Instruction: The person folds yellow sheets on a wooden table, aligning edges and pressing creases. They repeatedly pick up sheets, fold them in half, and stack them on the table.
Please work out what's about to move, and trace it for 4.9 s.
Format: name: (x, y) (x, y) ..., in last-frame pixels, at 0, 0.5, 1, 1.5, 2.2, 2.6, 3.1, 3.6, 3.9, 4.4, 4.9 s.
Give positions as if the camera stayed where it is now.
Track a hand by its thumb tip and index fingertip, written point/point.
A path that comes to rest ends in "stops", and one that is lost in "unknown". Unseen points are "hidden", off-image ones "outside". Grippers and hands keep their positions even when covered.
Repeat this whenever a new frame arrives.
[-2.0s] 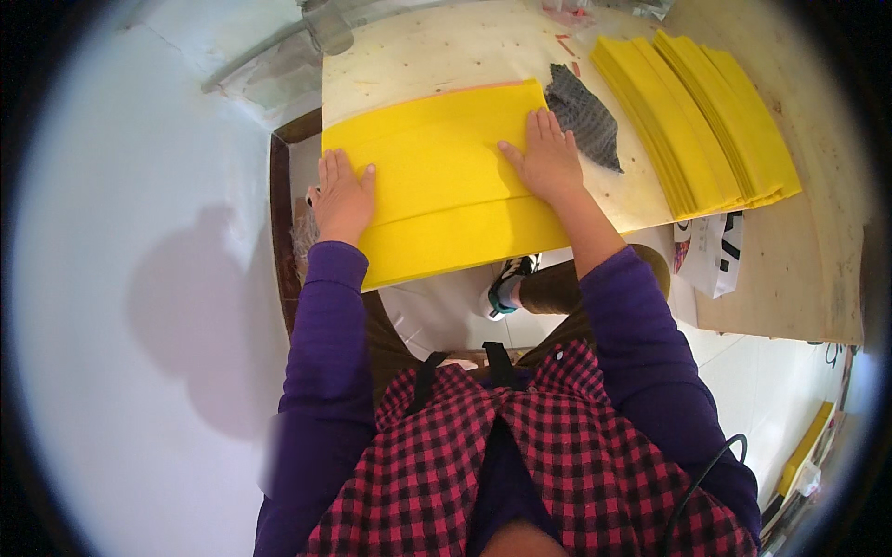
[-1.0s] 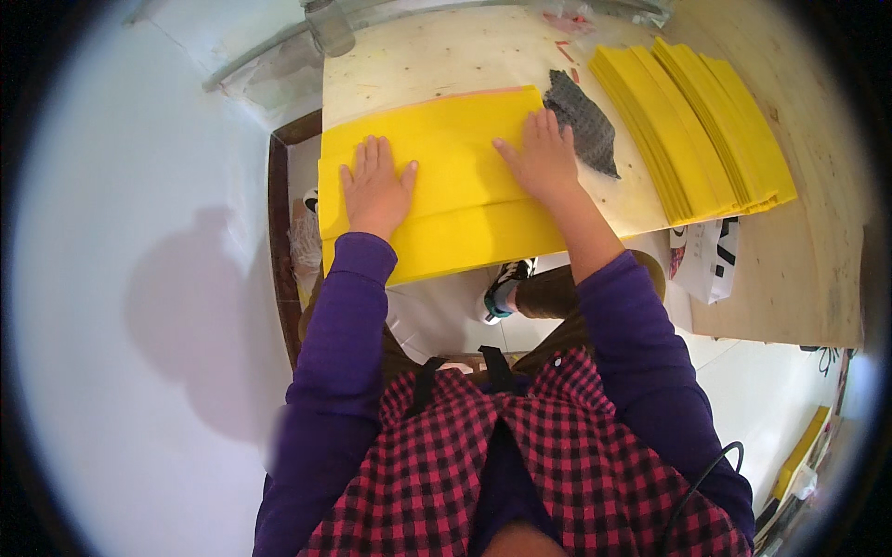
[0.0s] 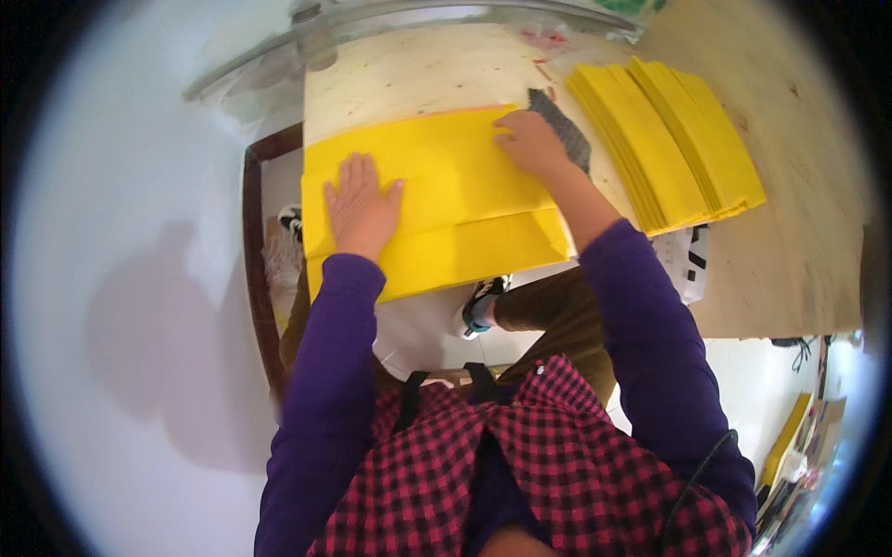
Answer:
folded yellow sheet: (429, 184) (435, 191) (467, 193) (521, 268) (591, 245) (649, 169) (643, 149) (640, 152) (650, 153) (647, 143) (647, 143)
left hand: (393, 183)/(362, 157) (389, 184)/(358, 154) (374, 234)/(378, 213) (490, 292)/(515, 294) (568, 234)/(574, 220) (627, 126)/(631, 125) (614, 101)/(615, 99) (607, 111)/(595, 92) (616, 113)/(601, 92) (618, 112)/(593, 94) (538, 101)/(519, 87)
right hand: (496, 139)/(499, 126) (499, 144)/(508, 135) (559, 157)/(560, 156) (622, 281)/(618, 277) (671, 304)/(669, 300) (707, 232)/(705, 229) (694, 189)/(693, 189) (693, 193)/(698, 188) (698, 207)/(709, 197) (703, 225)/(708, 225) (705, 215)/(708, 215)

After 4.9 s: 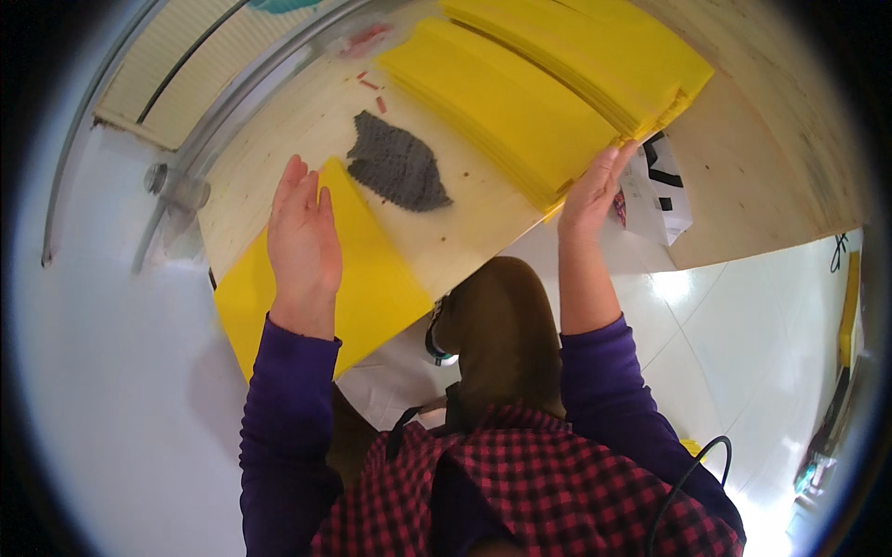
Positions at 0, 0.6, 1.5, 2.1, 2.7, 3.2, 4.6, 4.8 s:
flat yellow sheet: (348, 278) (348, 278) (348, 278) (329, 268) (334, 261) (341, 260) (333, 261) (329, 266)
left hand: (297, 180)/(295, 161) (249, 389)/(239, 368) (252, 417)/(247, 401) (262, 361)/(258, 355) (263, 351)/(260, 342) (255, 297)/(254, 287) (243, 327)/(241, 321) (255, 355)/(253, 347)
right hand: (613, 149)/(632, 138) (416, 184)/(406, 154) (423, 161)/(434, 154) (359, 239)/(364, 229) (366, 228)/(372, 216) (328, 224)/(329, 215) (358, 212)/(359, 201) (382, 246)/(381, 234)

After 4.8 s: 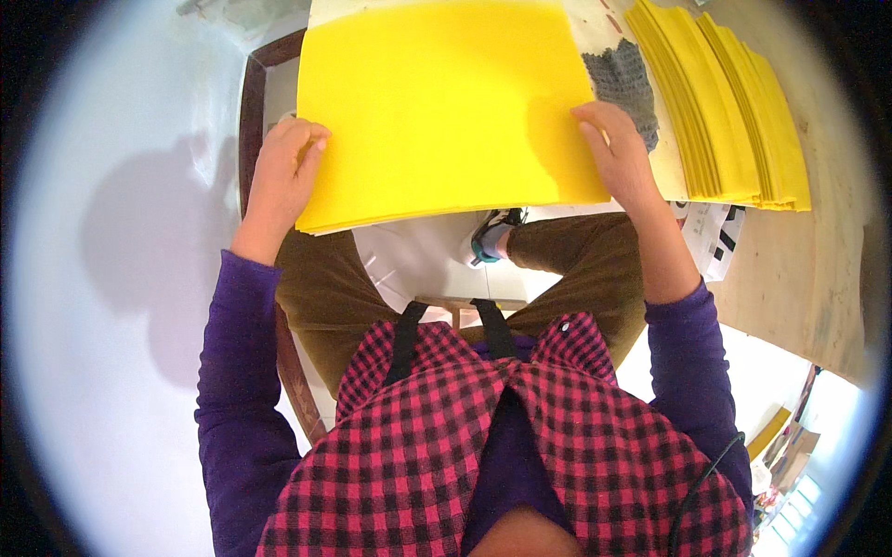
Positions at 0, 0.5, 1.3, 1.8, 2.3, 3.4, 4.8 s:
left hand: (317, 141)/(318, 130) (314, 136)/(317, 115) (347, 178)/(352, 141) (343, 178)/(348, 144) (343, 176)/(346, 145) (293, 145)/(303, 125) (317, 122)/(322, 124)
right hand: (582, 123)/(579, 113) (592, 141)/(590, 121) (590, 160)/(590, 150) (594, 160)/(596, 150) (593, 160)/(596, 152) (614, 137)/(604, 125) (572, 129)/(568, 122)

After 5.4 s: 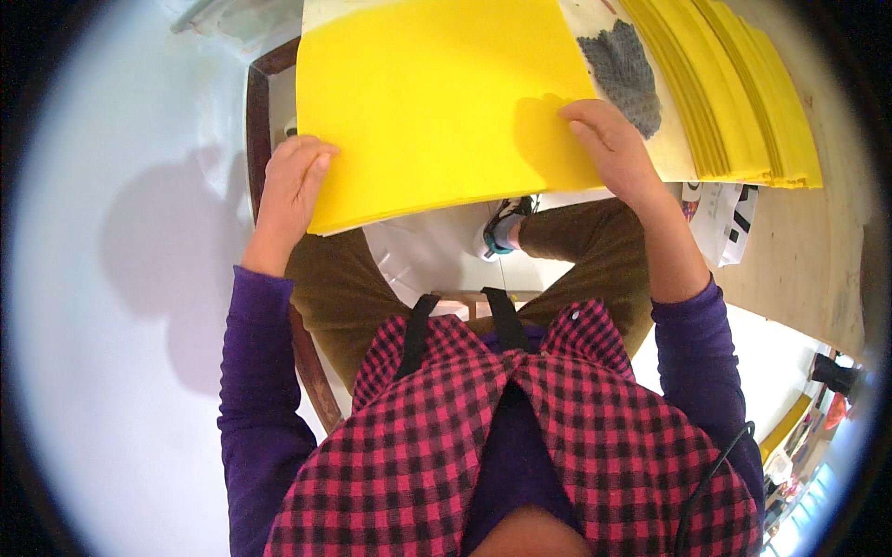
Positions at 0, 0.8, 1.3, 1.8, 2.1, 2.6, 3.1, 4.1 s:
flat yellow sheet: (440, 95) (444, 97) (460, 93) (466, 86) stops
left hand: (325, 149)/(326, 143) (322, 146)/(325, 137) (421, 133)/(430, 109) (528, 150)/(535, 120) (536, 158)/(542, 123) stops
right hand: (574, 119)/(567, 108) (580, 109)/(574, 98) (635, 177)/(626, 170) (620, 167)/(610, 134) (627, 176)/(622, 148) (635, 154)/(637, 151) (628, 105)/(630, 106) (595, 180)/(596, 136)

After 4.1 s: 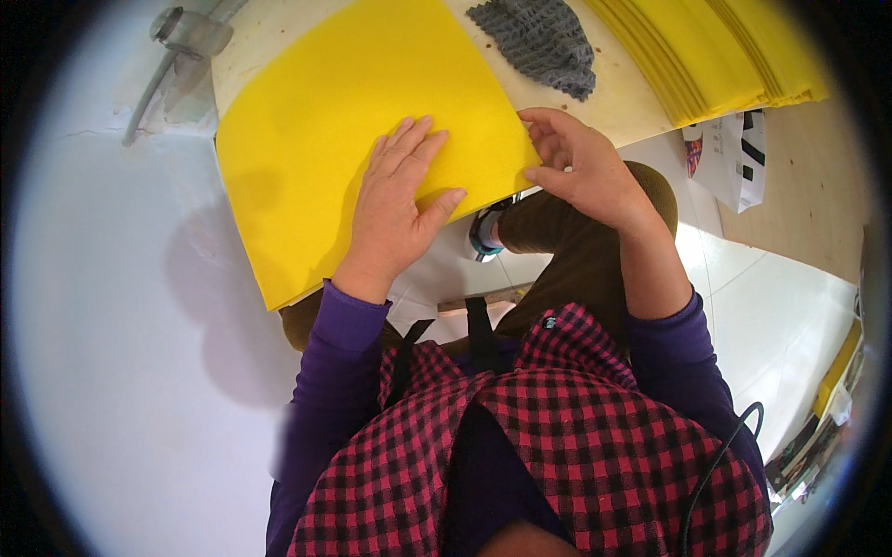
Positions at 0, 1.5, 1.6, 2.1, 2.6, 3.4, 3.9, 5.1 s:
right hand: (531, 173)/(520, 119) (527, 140)/(515, 117) (520, 132)/(513, 115) (523, 91)/(525, 82) (564, 74)/(568, 65) (598, 130)/(599, 137) (586, 130)/(590, 143) unknown

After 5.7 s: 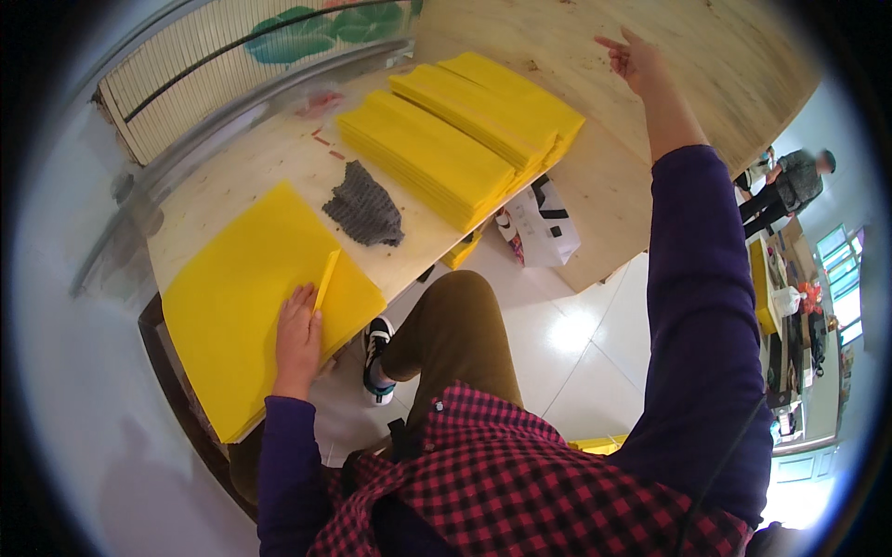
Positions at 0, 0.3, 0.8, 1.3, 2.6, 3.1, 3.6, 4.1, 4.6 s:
flat yellow sheet: (258, 299) (258, 299) (257, 301) (260, 298) (264, 287) (263, 287) (267, 286) (266, 280) (266, 279)
left hand: (315, 311)/(313, 292) (315, 311)/(314, 293) (314, 312)/(313, 292) (311, 310)/(309, 290) (304, 312)/(303, 290) (306, 311)/(305, 290) (302, 312)/(298, 288) (299, 313)/(293, 289) (295, 313)/(287, 289)
right hand: (619, 27)/(610, 36) (594, 30)/(585, 40) (449, 230)/(459, 249) (433, 315)/(454, 334) (419, 320)/(438, 338) (419, 320)/(438, 338) (415, 320)/(435, 339) (408, 320)/(429, 339) (401, 323)/(422, 341)

